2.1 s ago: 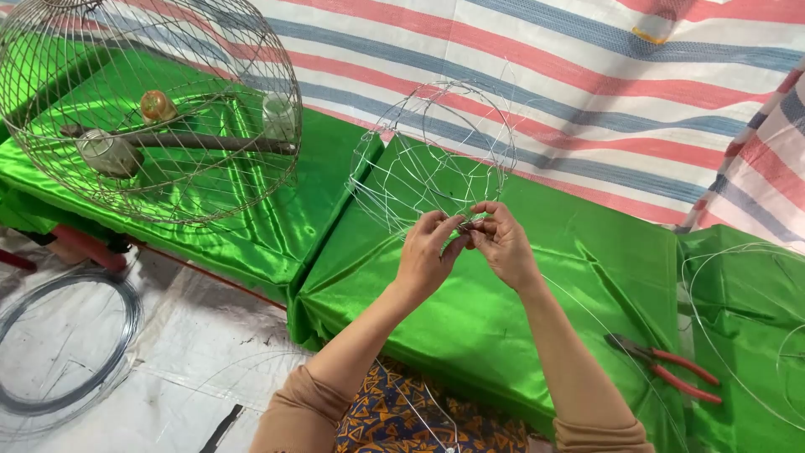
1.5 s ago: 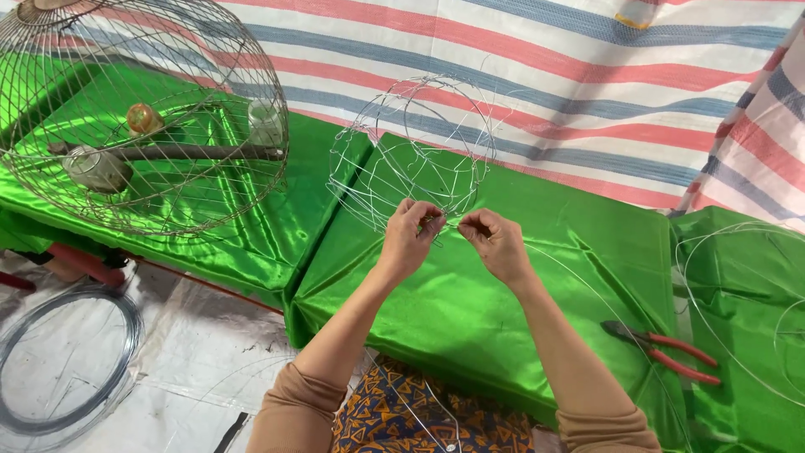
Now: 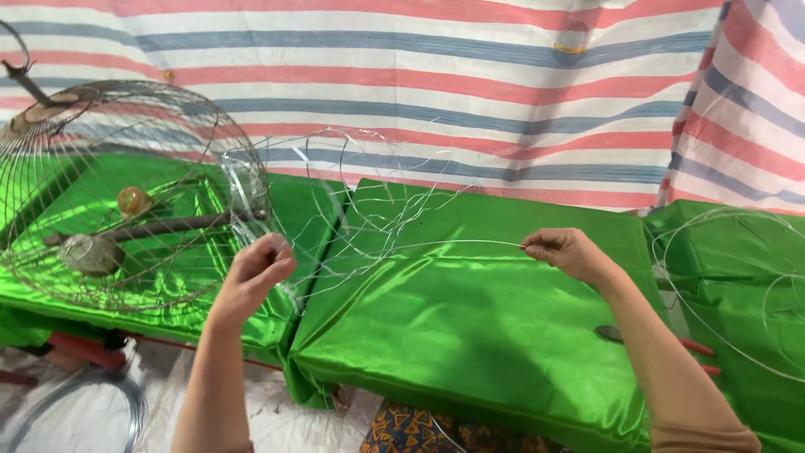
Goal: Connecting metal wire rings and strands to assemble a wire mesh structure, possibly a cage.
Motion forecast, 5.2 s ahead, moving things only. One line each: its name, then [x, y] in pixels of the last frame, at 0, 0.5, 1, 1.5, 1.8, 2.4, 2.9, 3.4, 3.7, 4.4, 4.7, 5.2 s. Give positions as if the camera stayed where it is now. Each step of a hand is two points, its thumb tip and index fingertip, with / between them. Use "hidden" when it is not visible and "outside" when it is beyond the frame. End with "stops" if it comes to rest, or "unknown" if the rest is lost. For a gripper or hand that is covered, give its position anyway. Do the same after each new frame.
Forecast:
silver wire mesh frame: [330, 211] [328, 209] [326, 210] [320, 213] [322, 215] [317, 216] [329, 220] [327, 222] [328, 222] [327, 223] [339, 209] [387, 209]
long silver wire strand: [503, 243] [545, 225] [546, 213] [549, 207] [554, 205] [546, 204] [541, 206] [552, 207] [553, 207] [558, 208] [555, 204] [566, 221]
left hand: [296, 262]/[285, 270] [247, 297]/[240, 292] [241, 306]/[225, 300] [238, 311]/[221, 304] [236, 317]/[218, 307] [233, 324]/[217, 319] [258, 323]/[248, 318] [253, 342]/[235, 335] [255, 348]/[240, 340] [257, 351]/[240, 344] [283, 318]/[262, 322] [378, 329]/[376, 333]
right hand: [527, 253]/[523, 249] [555, 233]/[548, 230] [552, 218]/[548, 215] [559, 213]/[556, 210] [562, 208]/[555, 205] [555, 209]/[549, 205] [568, 209]/[564, 205] [567, 209]/[561, 206] [573, 210]/[569, 206] [572, 215]/[564, 209] [580, 211]/[573, 205] [583, 228]/[575, 225]

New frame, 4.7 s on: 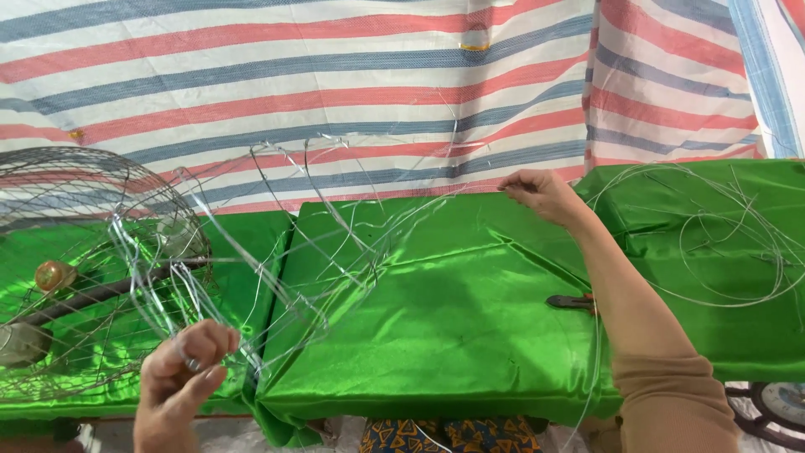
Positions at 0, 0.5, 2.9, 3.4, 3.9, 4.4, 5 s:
silver wire mesh frame: [264, 245] [319, 233] hidden hidden [262, 224] [331, 239] [323, 226]
long silver wire strand: [484, 191] [498, 205] [549, 163] [550, 166] [601, 146] [572, 176] [562, 216]
left hand: [225, 375]/[201, 385] [336, 356]/[334, 361] unknown
right hand: [507, 193]/[500, 189] [514, 208]/[506, 206] [562, 167]/[561, 160] [565, 167]/[562, 160] [620, 153]/[613, 146] [694, 185]/[690, 178] [691, 281]/[687, 273]

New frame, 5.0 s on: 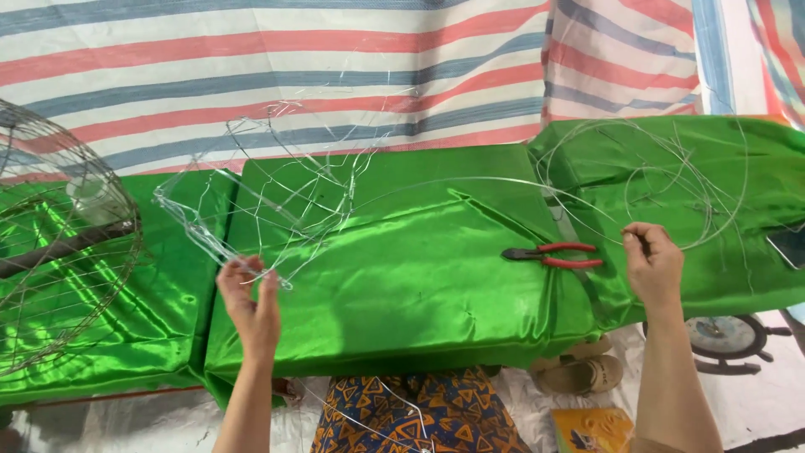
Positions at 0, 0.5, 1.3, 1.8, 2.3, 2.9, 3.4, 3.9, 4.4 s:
silver wire mesh frame: [270, 195] [273, 202] [218, 225] [198, 217] [191, 218] [191, 217] [198, 215] stops
long silver wire strand: [516, 181] [506, 207] [418, 218] [390, 229] [364, 235] [367, 213] [374, 218] stops
red-handled cutting pliers: [550, 255] [550, 255] [550, 255] [531, 252] [537, 238] [598, 279] [494, 289] [482, 283] [479, 280]
left hand: [274, 273]/[249, 257] [189, 293]/[129, 286] [534, 219]/[529, 222] [471, 228]/[474, 234] [447, 223]/[443, 238] [436, 216]/[441, 214] [444, 222]/[447, 226] [446, 225]/[450, 224] [450, 235]/[451, 226]
right hand: [629, 239]/[626, 231] [647, 254]/[647, 248] [557, 229]/[546, 238] [547, 259]/[533, 228] [549, 253]/[544, 230] [599, 319]/[572, 246] [502, 330]/[487, 268] [481, 321]/[479, 258] [477, 316]/[474, 256]

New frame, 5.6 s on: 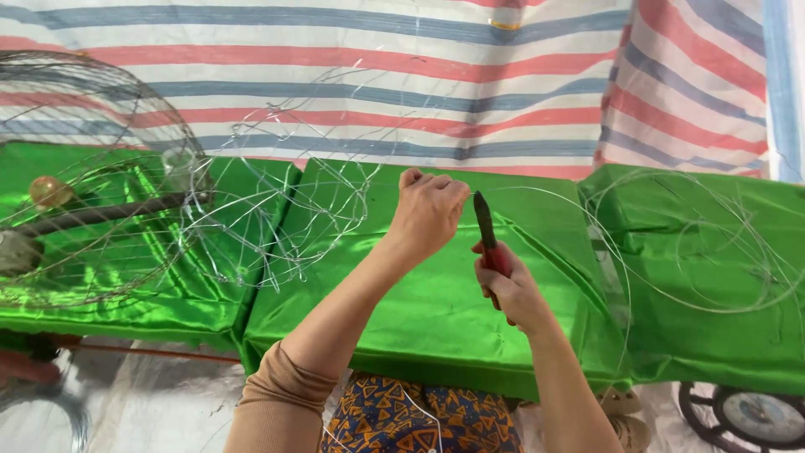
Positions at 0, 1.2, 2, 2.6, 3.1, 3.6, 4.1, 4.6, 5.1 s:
silver wire mesh frame: [277, 195] [307, 170] [297, 156] [284, 144] [296, 140] [288, 141] [299, 163] stops
long silver wire strand: [484, 190] [432, 188] [430, 216] [418, 267] [430, 247] [406, 286] [386, 327] [411, 289] [376, 332]
red-handled cutting pliers: [491, 245] [512, 273] [536, 294] [522, 271] [529, 323] [517, 286] [510, 303] [514, 339] [501, 307]
left hand: [461, 194]/[464, 197] [498, 209]/[500, 218] [517, 235]/[516, 249] [503, 240]/[497, 252] [511, 264]/[520, 271] [491, 252]/[493, 263] [477, 278]/[484, 291] [486, 299]/[490, 312] [468, 279]/[476, 291]
right hand: [480, 272]/[474, 250] [515, 302]/[486, 279] [525, 321]/[509, 293] [520, 285]/[536, 267] [536, 353]/[512, 337] [513, 296]/[530, 280] [516, 325]/[522, 299] [524, 374]/[502, 365] [501, 324]/[513, 307]

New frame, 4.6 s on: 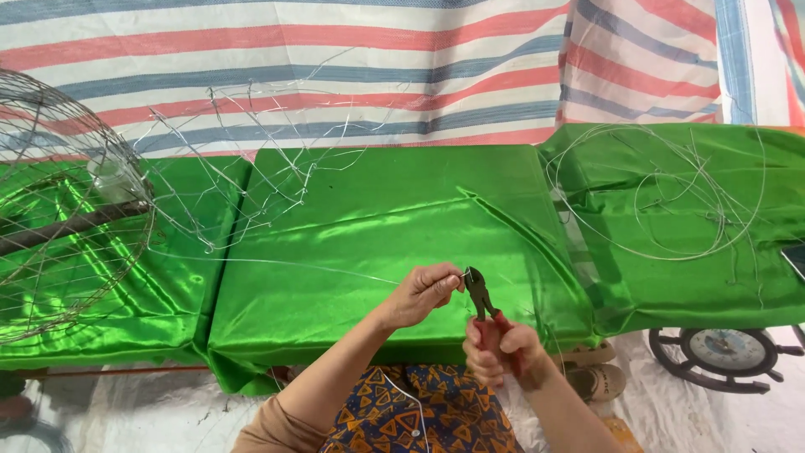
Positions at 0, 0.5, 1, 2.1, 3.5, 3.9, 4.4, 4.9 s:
long silver wire strand: [377, 279] [351, 326] [351, 310] [349, 325] [346, 322] [356, 307] [359, 301] [379, 266]
red-handled cutting pliers: [487, 315] [475, 281] [480, 291] [484, 279] [477, 284] [490, 309] [491, 296] [495, 312]
left hand: [455, 279]/[460, 291] [438, 258]/[448, 269] [444, 266]/[447, 282] [448, 256]/[457, 269] [448, 268]/[448, 283] [451, 265]/[462, 281] [456, 263]/[468, 279] [458, 268]/[464, 284]
right hand: [501, 347]/[477, 342] [476, 298]/[486, 280] [485, 322]/[473, 311] [499, 305]/[497, 273] [499, 311]/[500, 277] [492, 340]/[472, 305] [491, 330]/[482, 289] [487, 326]/[476, 325]

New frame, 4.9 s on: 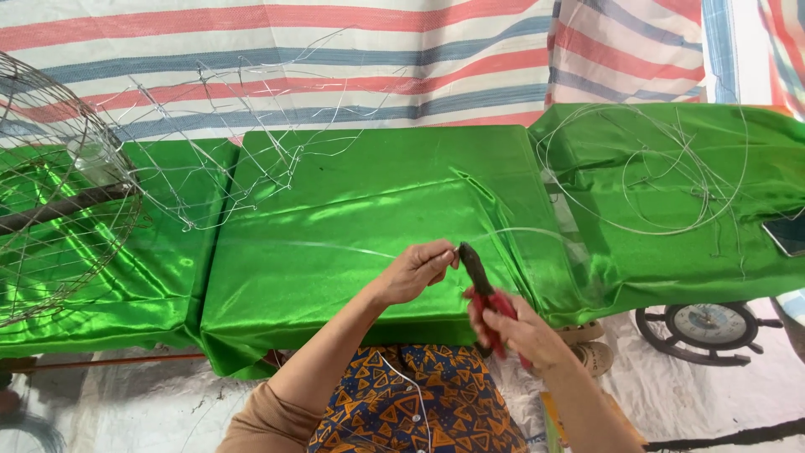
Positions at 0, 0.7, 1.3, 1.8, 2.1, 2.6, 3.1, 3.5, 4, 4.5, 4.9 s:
silver wire mesh frame: [220, 143] [214, 144] [222, 142] [225, 140] [223, 138] [220, 147] [208, 147] [212, 141] [220, 162] [228, 171] [216, 176]
long silver wire strand: [371, 253] [349, 293] [351, 295] [381, 236] [350, 298] [373, 250] [353, 283] [337, 312] [310, 340] [327, 342] [321, 329]
red-handled cutting pliers: [487, 296] [483, 272] [483, 280] [497, 305] [487, 264] [487, 312] [503, 266] [524, 247] [657, 210] [622, 249] [622, 249]
left hand: [450, 253]/[457, 269] [451, 247]/[454, 262] [448, 253]/[449, 268] [463, 255]/[468, 271] [459, 245]/[457, 260] [459, 257]/[461, 274] [458, 259]/[460, 269] [459, 274]/[468, 292] [461, 304]/[467, 321] [500, 327]/[505, 343] [509, 280]/[522, 293]
right hand: [480, 310]/[469, 309] [486, 294]/[493, 265] [481, 304]/[486, 274] [507, 337]/[473, 311] [498, 291]/[502, 253] [493, 332]/[464, 306] [505, 289]/[501, 262] [530, 261]/[511, 233] [648, 223]/[666, 215] [438, 244]/[423, 229] [403, 393]/[383, 377]

